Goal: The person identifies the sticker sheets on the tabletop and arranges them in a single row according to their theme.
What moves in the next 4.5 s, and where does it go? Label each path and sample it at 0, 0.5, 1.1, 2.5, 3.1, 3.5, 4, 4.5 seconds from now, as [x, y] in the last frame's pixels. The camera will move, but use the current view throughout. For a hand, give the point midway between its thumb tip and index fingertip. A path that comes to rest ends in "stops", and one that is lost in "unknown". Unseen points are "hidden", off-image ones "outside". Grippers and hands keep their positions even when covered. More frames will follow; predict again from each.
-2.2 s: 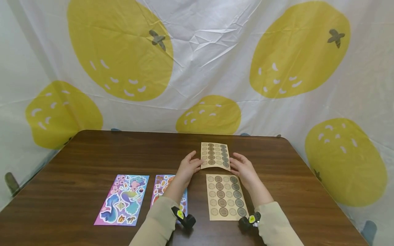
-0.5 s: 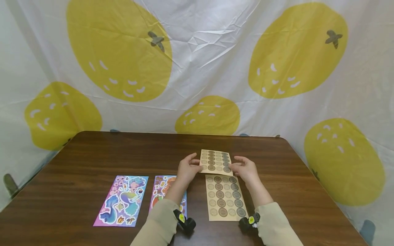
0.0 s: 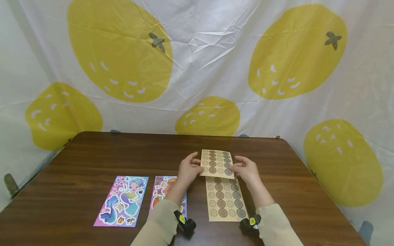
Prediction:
tan sheet of round stickers: [217, 163] [219, 164] [220, 163] [235, 172] [242, 175] [247, 176] [253, 180] [257, 182]
left hand: [202, 158] [204, 158] [206, 157] [219, 166] [225, 170] [230, 172] [236, 174] [239, 176]
right hand: [233, 160] [235, 160] [235, 158] [249, 166] [255, 169] [259, 170] [265, 171] [269, 174]

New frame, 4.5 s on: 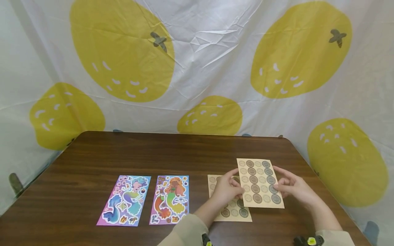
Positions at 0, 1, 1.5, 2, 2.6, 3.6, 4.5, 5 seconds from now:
tan sheet of round stickers: [259, 182] [265, 188] [266, 191] [266, 194] stops
left hand: [241, 176] [246, 181] [247, 184] [248, 186] [248, 190] stops
right hand: [271, 174] [276, 177] [276, 181] [275, 183] [273, 186] stops

